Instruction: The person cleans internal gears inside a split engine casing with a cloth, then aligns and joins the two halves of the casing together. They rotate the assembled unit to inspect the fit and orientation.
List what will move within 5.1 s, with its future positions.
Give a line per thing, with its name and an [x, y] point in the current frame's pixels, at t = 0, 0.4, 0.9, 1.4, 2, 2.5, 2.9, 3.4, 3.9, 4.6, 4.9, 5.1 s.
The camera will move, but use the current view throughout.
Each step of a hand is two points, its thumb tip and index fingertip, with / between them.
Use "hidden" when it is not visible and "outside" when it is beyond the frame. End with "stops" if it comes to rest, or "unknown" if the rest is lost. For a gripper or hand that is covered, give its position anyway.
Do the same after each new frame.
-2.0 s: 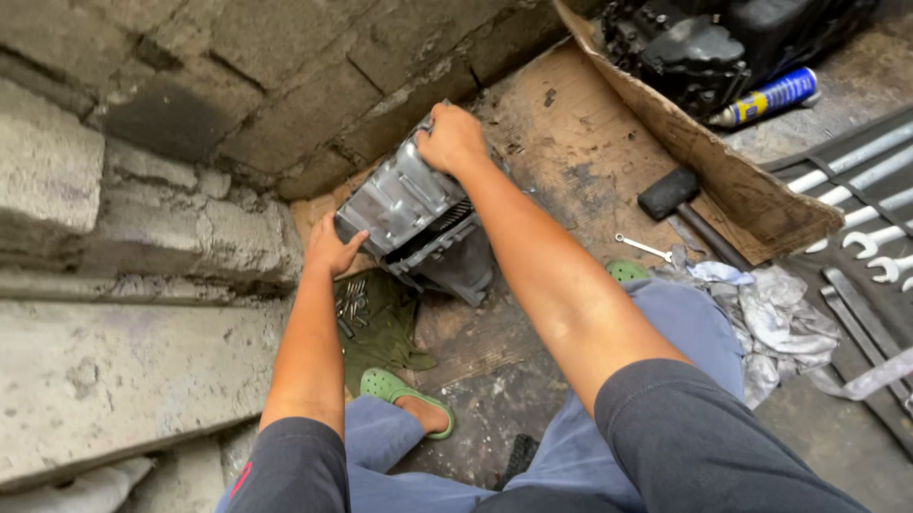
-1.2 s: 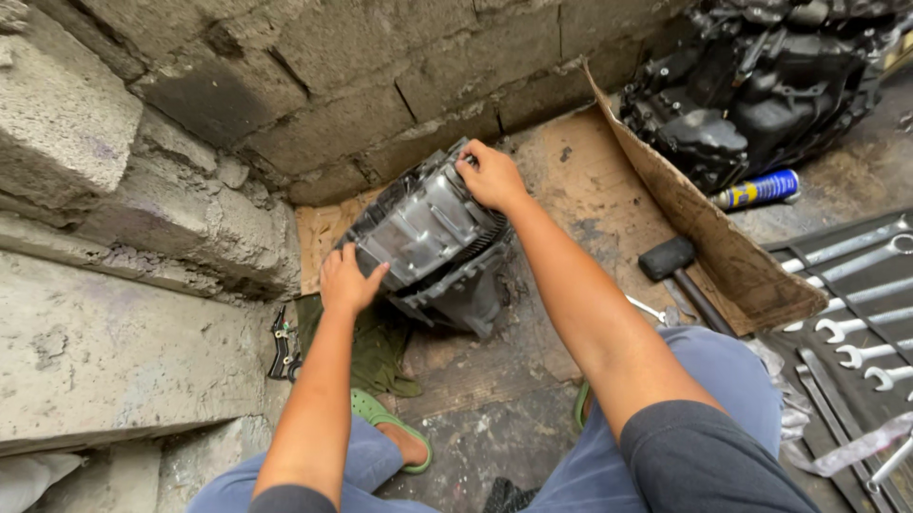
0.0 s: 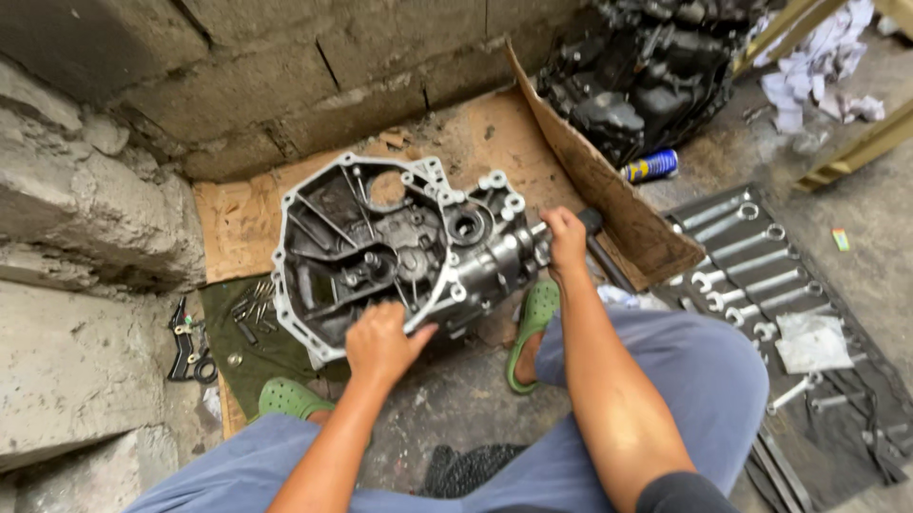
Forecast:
silver two-part engine casing assembly: [407, 261] [413, 267] [425, 271] [414, 277] [409, 277] [418, 275] [417, 273] [402, 265] [416, 261] [419, 256] [408, 255] [395, 250]
left hand: [431, 330]/[398, 326] [444, 331]/[410, 322] [332, 282]/[332, 282] [312, 309]/[314, 309] [315, 315]/[317, 318] [316, 313]/[313, 309] [315, 304]/[311, 303] [286, 286]/[300, 277] [401, 337]/[436, 307] [418, 335]/[447, 299] [424, 329]/[447, 294] [412, 322]/[436, 285]
right hand: [543, 205]/[544, 218] [561, 214]/[553, 218] [585, 226]/[572, 229] [571, 219]/[561, 225] [501, 212]/[494, 198] [644, 168]/[666, 157] [572, 195]/[566, 213] [559, 207]/[556, 220] [574, 236]/[564, 243] [578, 278]/[565, 281] [568, 260]/[555, 264] [540, 237]/[526, 242]

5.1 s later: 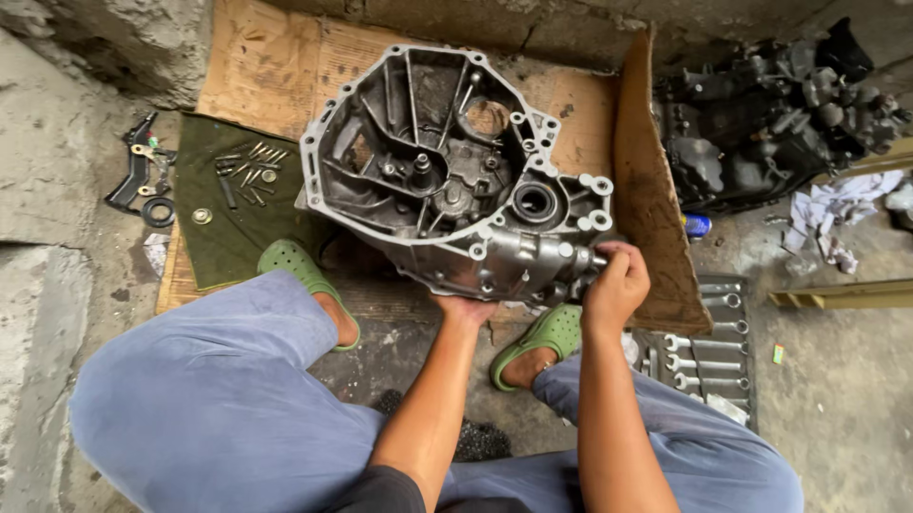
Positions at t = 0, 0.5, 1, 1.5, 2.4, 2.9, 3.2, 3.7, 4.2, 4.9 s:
silver two-part engine casing assembly: [454, 182] [449, 156] [456, 159] [461, 166] [412, 177] [440, 174] [447, 167] [452, 160] [444, 192] [485, 222]
left hand: [429, 261]/[472, 237] [402, 249]/[447, 207] [408, 225]/[444, 210] [394, 226]/[433, 203] [341, 239]/[381, 207] [364, 242]/[410, 211] [369, 233]/[415, 210] [376, 205]/[421, 188] [356, 213]/[399, 197] [425, 199]/[460, 203]
right hand: [618, 250]/[598, 247] [588, 170]/[579, 173] [549, 184]/[552, 197] [524, 211]/[528, 219] [366, 190]/[390, 131] [421, 213]/[433, 159] [421, 199]/[437, 150] [431, 161]/[450, 129] [445, 141]/[474, 147] [547, 169]/[542, 183]

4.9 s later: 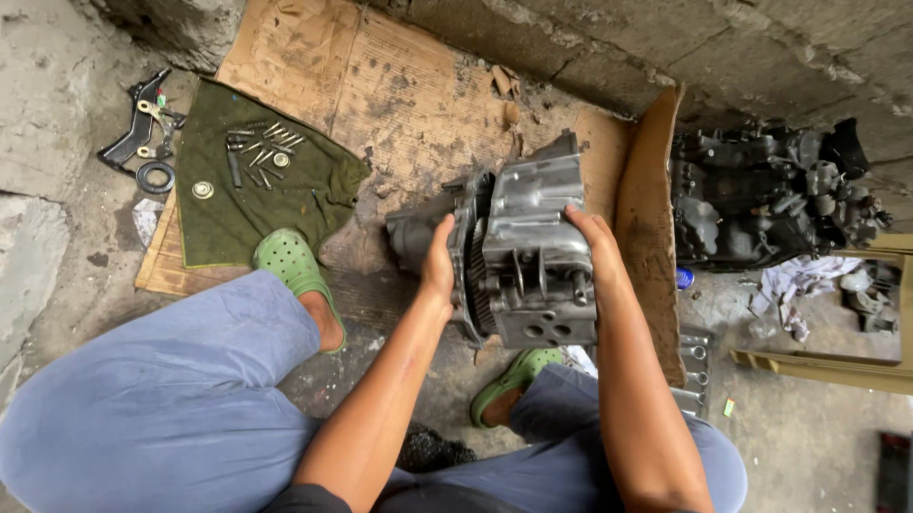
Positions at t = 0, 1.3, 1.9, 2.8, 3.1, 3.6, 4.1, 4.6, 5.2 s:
silver two-part engine casing assembly: [502, 249] [472, 240] [454, 241] [487, 265] [474, 272] [476, 273] [478, 272] [473, 275] [477, 268]
left hand: [448, 216]/[479, 224] [421, 185]/[442, 210] [414, 184]/[417, 220] [456, 220]/[448, 256] [440, 258]/[440, 274] [442, 270]/[443, 286] [449, 279]/[444, 292] [440, 286]/[444, 293] [440, 300]/[440, 301]
right hand: [573, 212]/[564, 222] [538, 211]/[526, 219] [539, 199]/[520, 205] [587, 252]/[559, 250] [570, 261]/[551, 245] [575, 263]/[552, 243] [580, 261]/[560, 250] [573, 265]/[555, 250] [571, 250]/[555, 244]

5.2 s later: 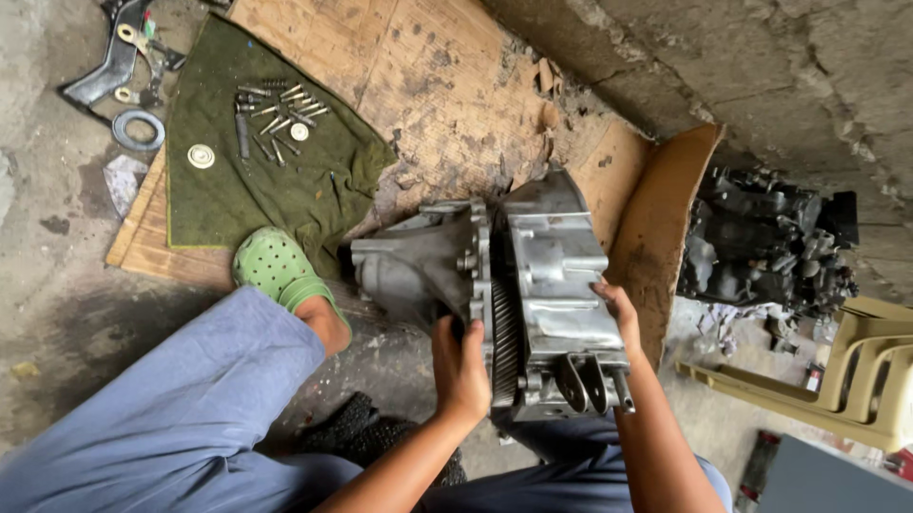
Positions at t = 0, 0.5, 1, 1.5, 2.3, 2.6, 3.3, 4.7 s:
silver two-part engine casing assembly: [506, 288] [501, 300] [501, 302] [496, 293] [483, 281] [485, 289] [481, 286] [510, 260]
left hand: [475, 327]/[467, 321] [479, 352]/[473, 344] [479, 356]/[474, 346] [474, 360]/[471, 340] [449, 319]/[449, 317] [456, 315]/[449, 320] [449, 313]/[450, 311] [510, 221]/[507, 234]
right hand: [602, 284]/[581, 269] [604, 310]/[580, 296] [603, 314]/[579, 296] [588, 294]/[570, 276] [577, 251]/[558, 256] [580, 262]/[563, 262] [577, 259]/[556, 259] [601, 189]/[573, 193]

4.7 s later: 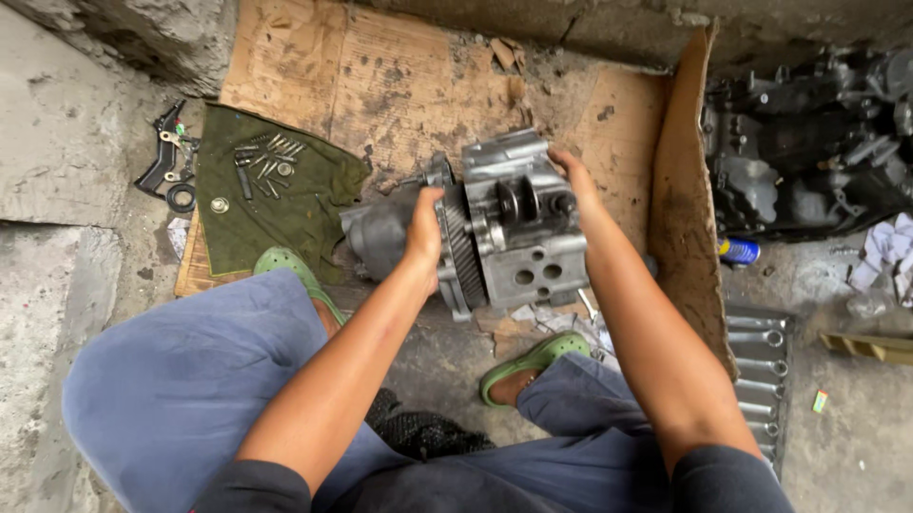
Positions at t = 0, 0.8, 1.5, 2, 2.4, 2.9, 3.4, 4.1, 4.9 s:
silver two-part engine casing assembly: [471, 231] [449, 252] [465, 216] [535, 206] [527, 197] [518, 249] [506, 262] [492, 272] [496, 279]
left hand: [437, 189]/[462, 207] [401, 242]/[428, 242] [422, 174]/[444, 198] [488, 159]/[516, 173] [543, 54]/[546, 101] [549, 147]/[536, 157] [543, 163]/[544, 184] [526, 157]/[526, 168] [362, 148]/[373, 170]
right hand: [546, 136]/[527, 151] [521, 193]/[515, 198] [532, 123]/[498, 141] [638, 160]/[593, 165] [650, 150]/[598, 149] [636, 249]/[589, 236] [625, 272]/[580, 251] [611, 285]/[576, 255] [611, 276]/[583, 268]

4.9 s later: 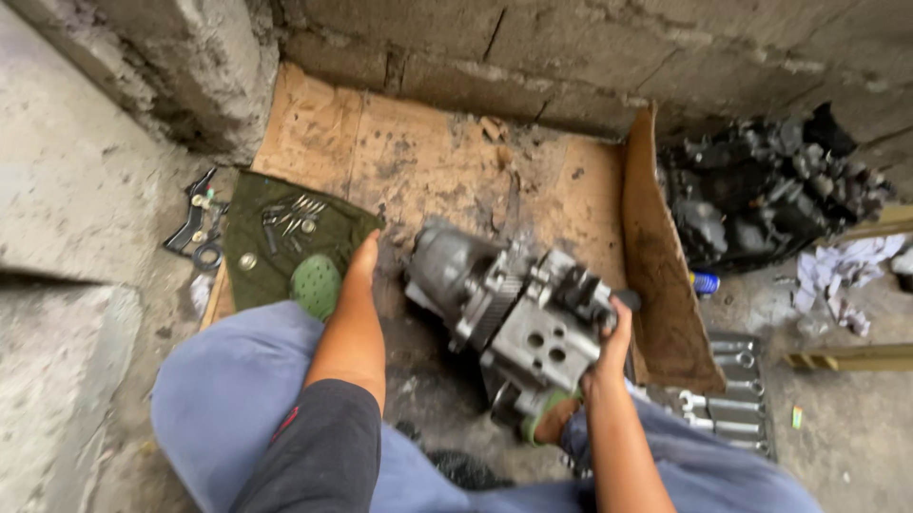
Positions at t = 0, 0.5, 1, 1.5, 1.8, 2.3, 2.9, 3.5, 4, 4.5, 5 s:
silver two-part engine casing assembly: [514, 313] [508, 346] [503, 347] [488, 347] [432, 328] [416, 291] [449, 271] [480, 259] [506, 255] [529, 277] [543, 279]
left hand: [388, 207]/[391, 228] [445, 223]/[434, 237] [443, 236]/[434, 257] [427, 236]/[426, 258] [352, 223]/[362, 241] [296, 205]/[312, 228] [327, 181]/[326, 203] [384, 180]/[362, 194] [460, 168]/[410, 161] [516, 192]/[444, 152] [555, 196]/[484, 157]
right hand: [614, 301]/[587, 298] [612, 376]/[590, 368] [607, 362]/[595, 352] [586, 364]/[582, 351] [535, 320]/[517, 314] [524, 284]/[499, 285] [556, 251]/[524, 255] [617, 267]/[568, 266] [634, 284]/[579, 277] [626, 333]/[588, 317] [627, 336]/[584, 325]

